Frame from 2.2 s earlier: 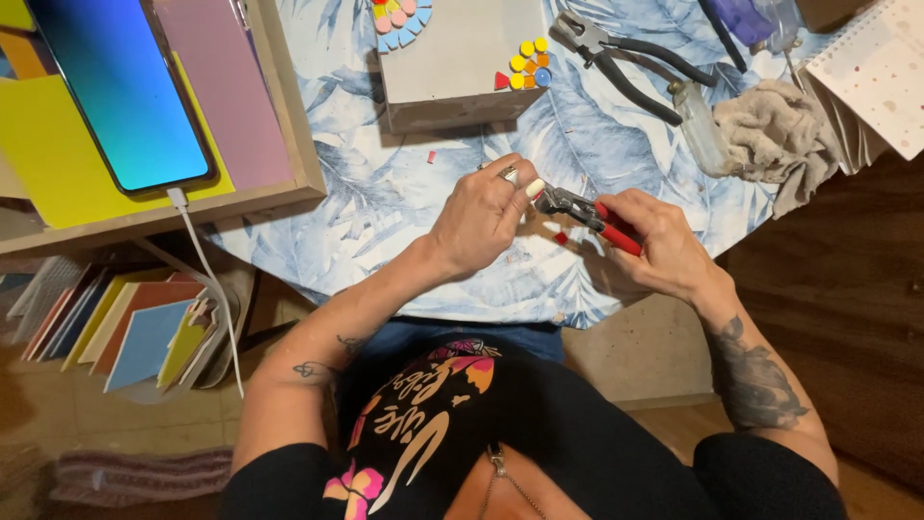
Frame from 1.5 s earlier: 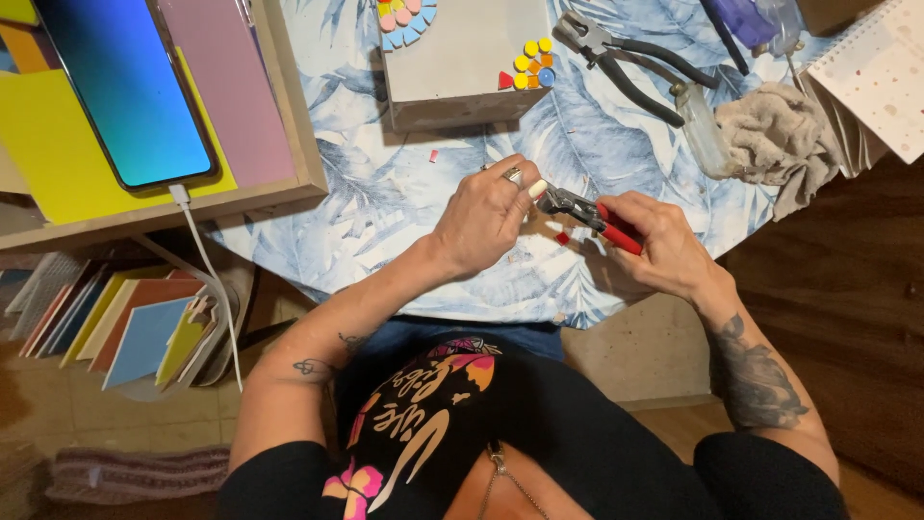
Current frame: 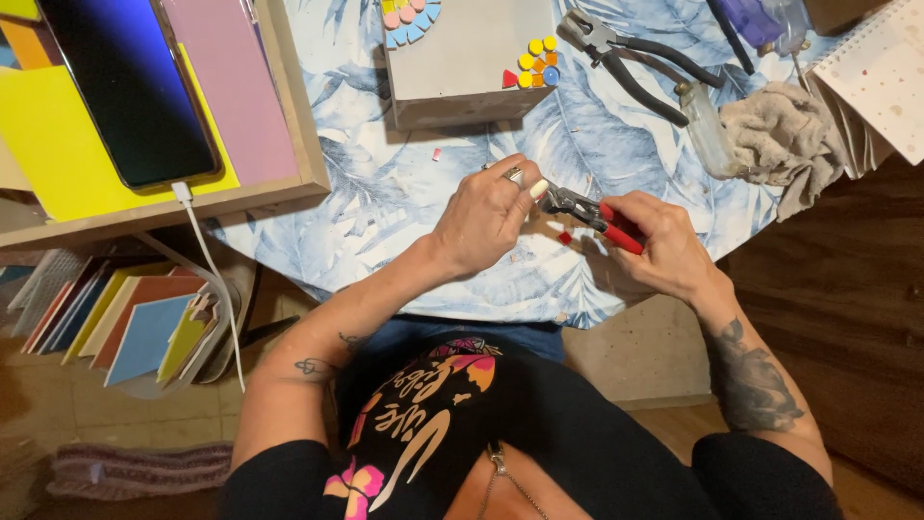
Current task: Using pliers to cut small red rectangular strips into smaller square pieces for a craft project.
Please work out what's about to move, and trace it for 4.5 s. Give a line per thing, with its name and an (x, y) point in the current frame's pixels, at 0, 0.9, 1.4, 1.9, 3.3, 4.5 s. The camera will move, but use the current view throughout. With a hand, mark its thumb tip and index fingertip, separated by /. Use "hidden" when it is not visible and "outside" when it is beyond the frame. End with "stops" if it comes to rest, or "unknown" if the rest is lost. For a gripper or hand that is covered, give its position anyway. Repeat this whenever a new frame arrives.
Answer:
red-handled tile nippers: (588, 214) (600, 158) (599, 151) stops
small red tile piece: (546, 195) (541, 173) hidden hidden (507, 53) (516, 58)
left hand: (537, 183)/(534, 211) (532, 163)/(548, 181) (522, 139)/(546, 140) (522, 149)/(541, 113) (499, 100)/(488, 60) (507, 210)/(519, 196)
right hand: (610, 242)/(597, 206) (604, 176)/(617, 140) (552, 137)/(544, 138) (547, 38)/(544, 11) (506, 9)/(489, 6) (595, 209)/(623, 215)

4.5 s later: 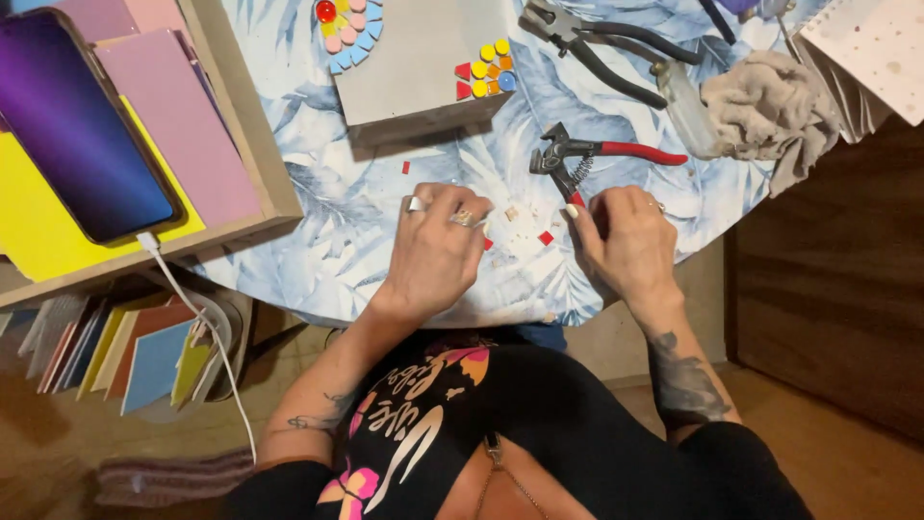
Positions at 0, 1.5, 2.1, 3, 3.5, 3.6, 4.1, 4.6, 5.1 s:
red-handled tile nippers: (567, 156) (580, 194) (551, 207) (567, 196) (562, 197) (561, 195) (560, 200) stops
small red tile piece: hidden (499, 182) (496, 184) (507, 183) (505, 183) (504, 185) (502, 192) (506, 198) (505, 199)
left hand: (476, 226)/(485, 211) (490, 171)/(489, 197) (477, 181)/(481, 203) (495, 174)/(495, 204) (491, 173)/(493, 203) (494, 176)/(493, 203) (492, 182)/(491, 209) stops
right hand: (570, 212)/(600, 215) (595, 228)/(585, 193) (567, 243)/(556, 198) (593, 228)/(579, 180) (587, 228)/(575, 182) (587, 230)/(574, 185) (587, 236)/(572, 186) (589, 240)/(573, 198) (591, 235)/(578, 207)

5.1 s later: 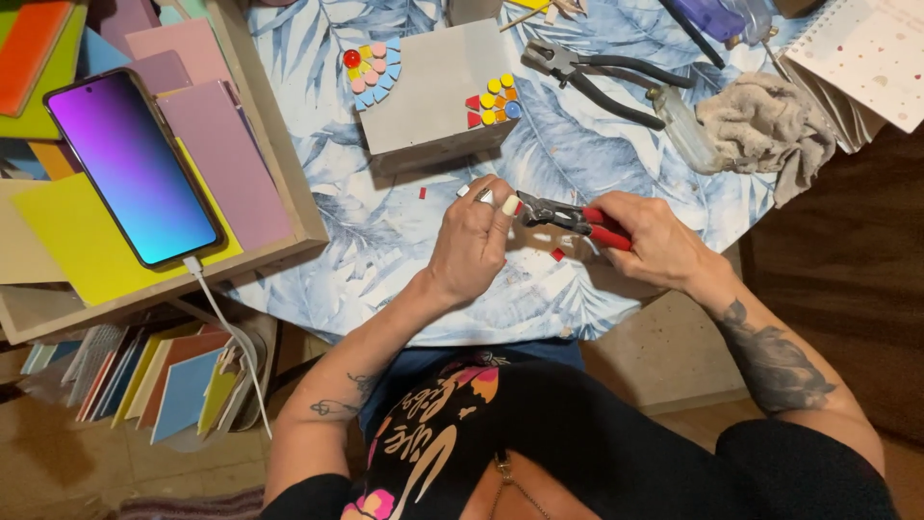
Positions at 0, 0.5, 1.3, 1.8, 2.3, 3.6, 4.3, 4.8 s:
red-handled tile nippers: (572, 218) (576, 213) (600, 193) (600, 190) (579, 204) (567, 218) stops
small red tile piece: (517, 209) (516, 208) (536, 229) (540, 225) (504, 201) (510, 207) (509, 210) (511, 215)
left hand: (510, 196)/(511, 224) (511, 202)/(512, 223) (533, 218)/(520, 248) (536, 214)/(542, 231) (497, 191)/(497, 218) (496, 195)/(501, 222) (496, 202)/(500, 222) (499, 204)/(504, 226)
right hand: (600, 244)/(586, 219) (598, 245)/(583, 201) (547, 227)/(565, 221) (543, 222)/(559, 205) (601, 238)/(590, 204) (593, 251)/(575, 212) stops

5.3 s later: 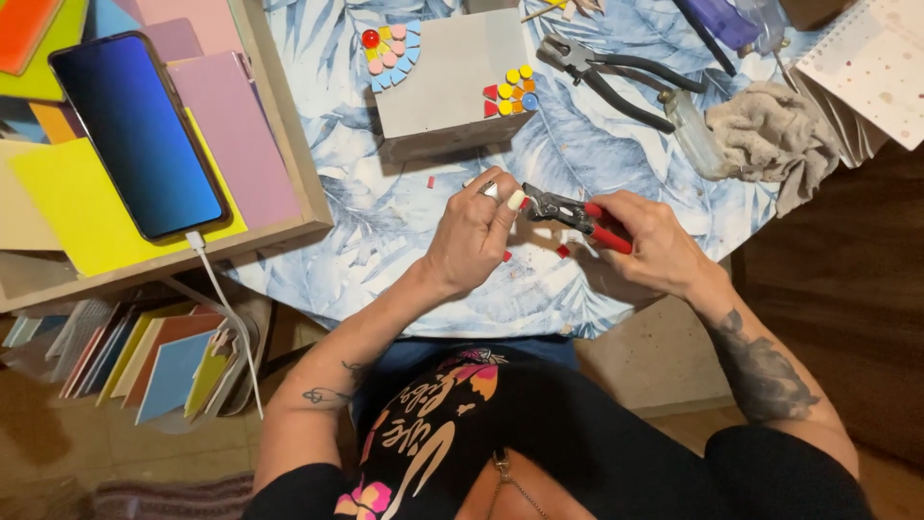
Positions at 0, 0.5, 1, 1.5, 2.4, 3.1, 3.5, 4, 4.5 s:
red-handled tile nippers: (576, 217) (579, 183) (580, 222) (576, 218) stops
right hand: (600, 247)/(587, 208) (584, 220)/(617, 168) (599, 251)/(585, 217) (598, 252)/(581, 208) (597, 252)/(579, 210) (595, 255)/(578, 217) (595, 252)/(578, 211) (594, 253)/(578, 216) (592, 257)/(576, 221)

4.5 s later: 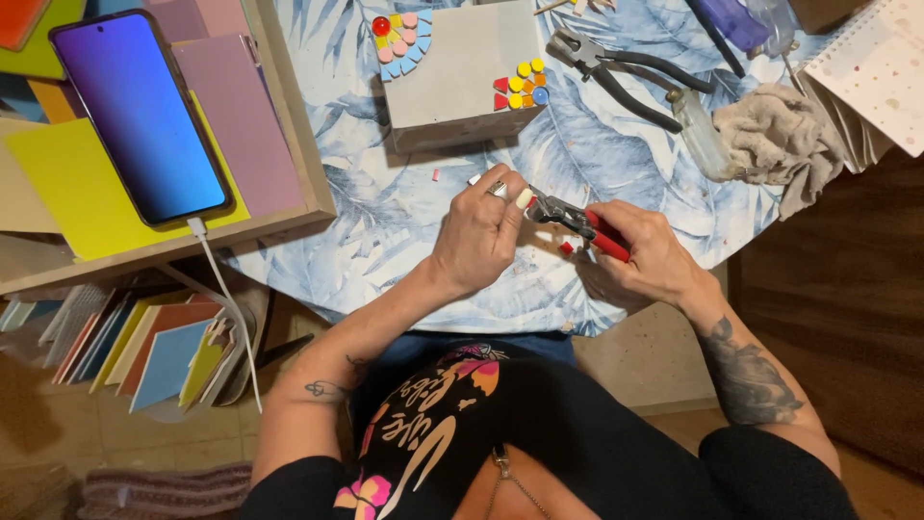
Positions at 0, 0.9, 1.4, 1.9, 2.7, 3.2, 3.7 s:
red-handled tile nippers: (577, 221) (577, 220) (575, 219) (575, 220) (575, 220) (577, 191) (568, 184)
right hand: (597, 256)/(582, 219) (596, 250)/(584, 221) (595, 254)/(584, 209) (596, 253)/(583, 215) (597, 254)/(581, 218) (585, 226)/(618, 175) (593, 198)/(601, 161)

